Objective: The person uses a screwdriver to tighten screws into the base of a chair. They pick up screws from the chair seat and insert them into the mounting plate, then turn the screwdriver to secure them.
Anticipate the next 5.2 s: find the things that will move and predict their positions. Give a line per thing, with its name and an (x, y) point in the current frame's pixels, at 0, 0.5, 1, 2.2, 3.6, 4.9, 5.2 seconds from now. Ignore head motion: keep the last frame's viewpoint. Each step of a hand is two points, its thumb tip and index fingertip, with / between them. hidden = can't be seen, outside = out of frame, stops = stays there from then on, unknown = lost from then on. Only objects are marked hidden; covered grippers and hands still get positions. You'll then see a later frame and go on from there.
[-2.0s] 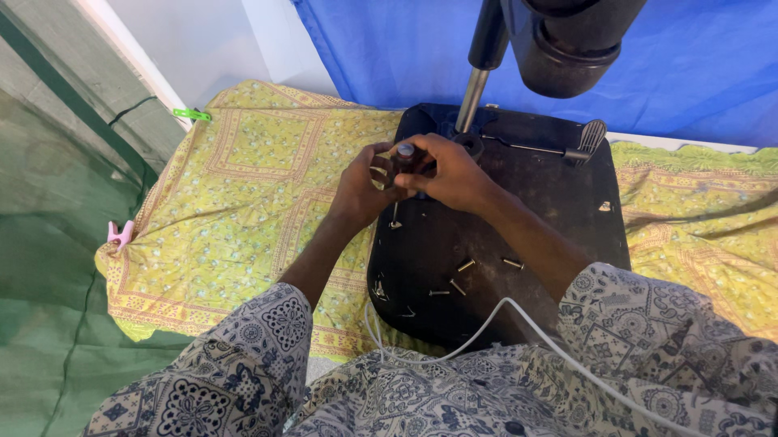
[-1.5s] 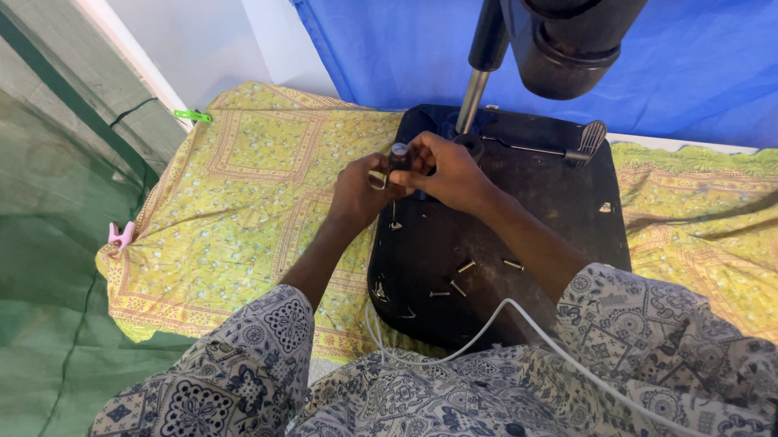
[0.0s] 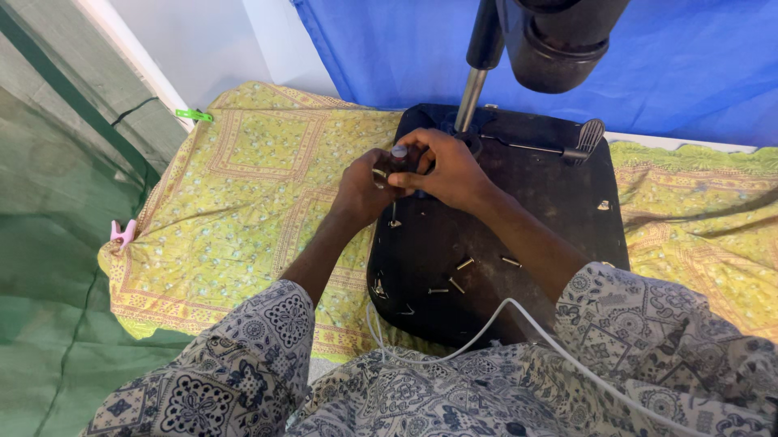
right hand: (394, 185)/(400, 150) (393, 185)/(403, 153) (391, 183)/(404, 154) (397, 182)/(396, 151) (396, 182)/(391, 135) (396, 175)/(397, 131) (402, 180)/(392, 126)

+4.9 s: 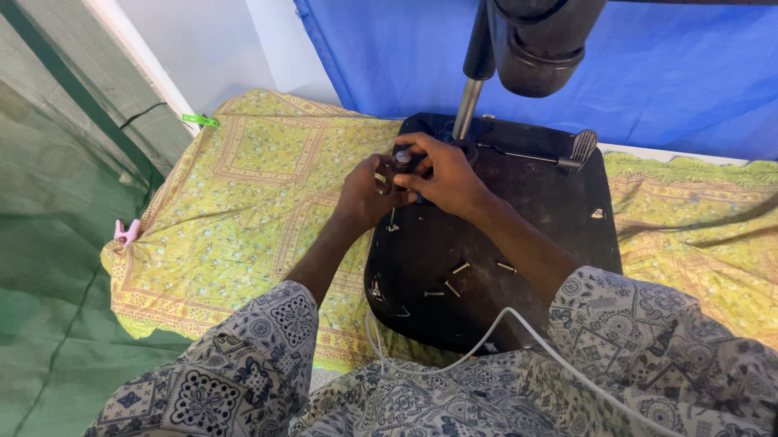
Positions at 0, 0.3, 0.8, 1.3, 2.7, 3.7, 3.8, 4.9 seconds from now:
right hand: (397, 183)/(398, 139) (403, 187)/(394, 134) (404, 187)/(393, 136) (400, 189)/(385, 148) (396, 192)/(400, 165) (390, 185)/(404, 160) (397, 189)/(394, 162) (407, 184)/(396, 152)

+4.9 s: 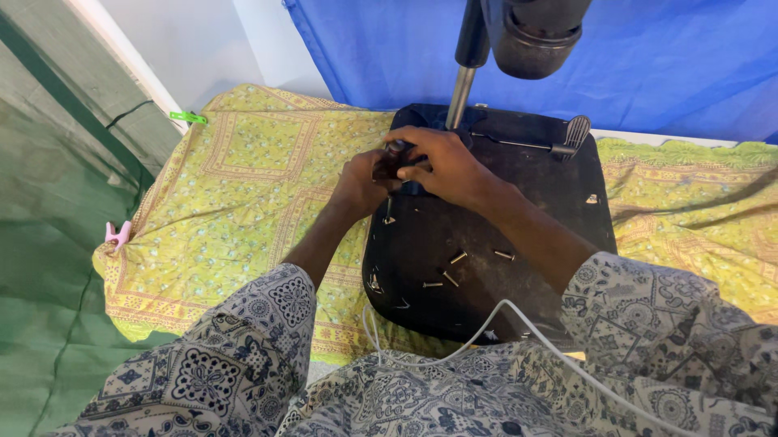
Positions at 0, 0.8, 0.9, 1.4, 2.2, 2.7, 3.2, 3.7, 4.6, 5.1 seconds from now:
screwdriver with dark red handle: (394, 169) (396, 170) (395, 170) (393, 170) (425, 204) (494, 247) (508, 260) (472, 248) (497, 260) (509, 260)
metal screw: (450, 278) (450, 278) (450, 278) (450, 278) (450, 278) (455, 270) (460, 263) (464, 255) (490, 268) (501, 273)
black wheeled chair base with gas lift and mounting plate: (473, 40) (473, 40) (473, 40) (473, 40) (473, 40) (473, 40) (473, 40) (473, 40) (473, 40) (491, 50)
left hand: (400, 184)/(399, 161) (405, 191)/(401, 163) (405, 192)/(402, 164) (405, 193)/(402, 167) (398, 238)/(386, 225) (426, 280)/(425, 268) (438, 256)/(431, 254) (455, 260)/(443, 263) (432, 48)/(531, 75) outside
right hand: (402, 175)/(389, 141) (401, 176)/(388, 155) (401, 177)/(388, 156) (392, 179)/(388, 154) (426, 212)/(449, 210) (512, 270)/(524, 262) (503, 285)/(524, 255) (458, 271)/(462, 265) (483, 281)/(489, 274) (494, 282)/(500, 276)

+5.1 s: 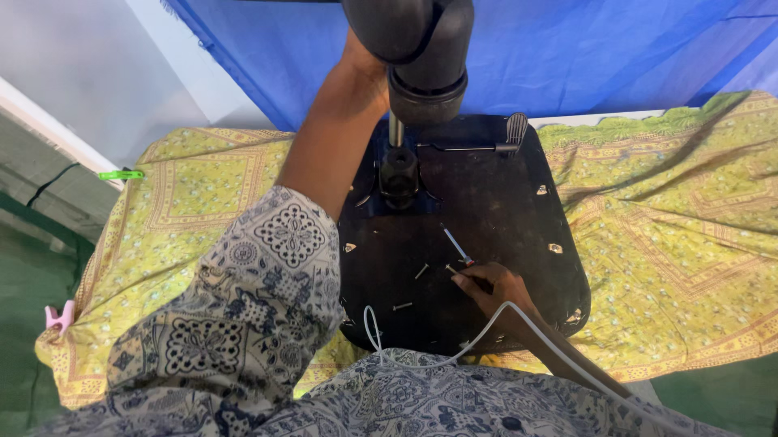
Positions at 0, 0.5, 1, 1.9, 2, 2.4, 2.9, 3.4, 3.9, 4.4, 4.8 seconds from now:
black wheeled chair base with gas lift and mounting plate: (401, 78) (401, 77) (394, 80) (443, 73) (445, 71) (463, 65) (475, 82) (485, 76) (492, 73) (488, 67) (511, 79)
left hand: outside/(444, 1) (407, 44)/(413, 34) (399, 75)/(376, 71) (459, 90)/(447, 86) (459, 93)/(446, 93) (449, 143)/(446, 140) (460, 186)/(394, 139) (532, 93)/(477, 63) (468, 76)/(460, 74) (391, 34)/(380, 17) (424, 132)/(399, 143)
right hand: (457, 282)/(462, 276) (457, 275)/(463, 269) (456, 275)/(464, 273) (457, 272)/(463, 265) (457, 273)/(463, 267) (453, 264)/(452, 258) (449, 269)/(446, 269) stops

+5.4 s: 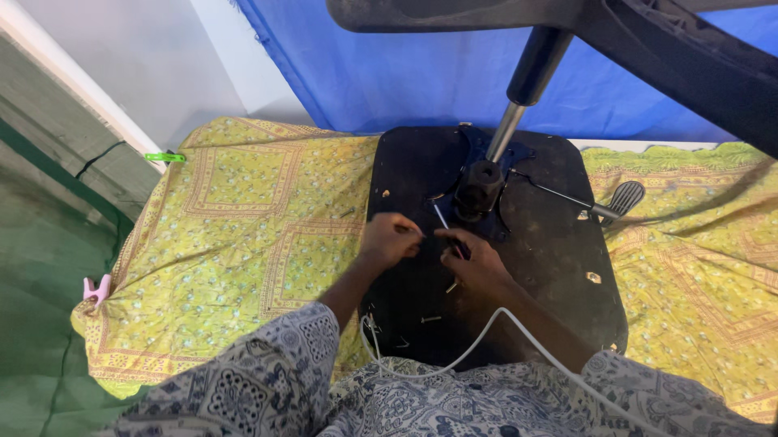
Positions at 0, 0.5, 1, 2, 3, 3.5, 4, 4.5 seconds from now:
screwdriver with dark red handle: (451, 234) (443, 233) (441, 227) (415, 164) (393, 142) (392, 138) (388, 134) (386, 134)
metal screw: (422, 233) (380, 186) stops
left hand: (419, 235)/(418, 233) (379, 184)/(380, 182) (378, 192)/(378, 187) (382, 191)/(378, 184) (382, 190)/(380, 190) (389, 186)/(377, 171) (395, 159)/(389, 147) (391, 161)/(382, 150)
right hand: (443, 258)/(438, 234) (441, 259)/(449, 222) (443, 253)/(459, 221) (413, 169)/(429, 155) (393, 148)/(393, 131) (380, 139)/(402, 126) (391, 136)/(382, 93) (384, 136)/(372, 100)

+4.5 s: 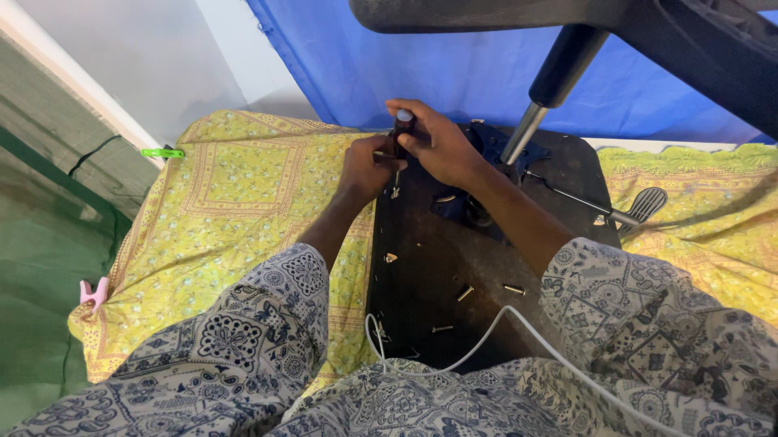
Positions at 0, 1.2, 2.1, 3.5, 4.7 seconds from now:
left hand: (405, 165)/(397, 154) (406, 167)/(396, 142) (412, 163)/(396, 137) (410, 160)/(407, 147) (411, 165)/(405, 152)
right hand: (399, 140)/(390, 104) (402, 151)/(413, 122) (402, 143)/(399, 112) (404, 148)/(399, 127) (398, 144)/(399, 124)

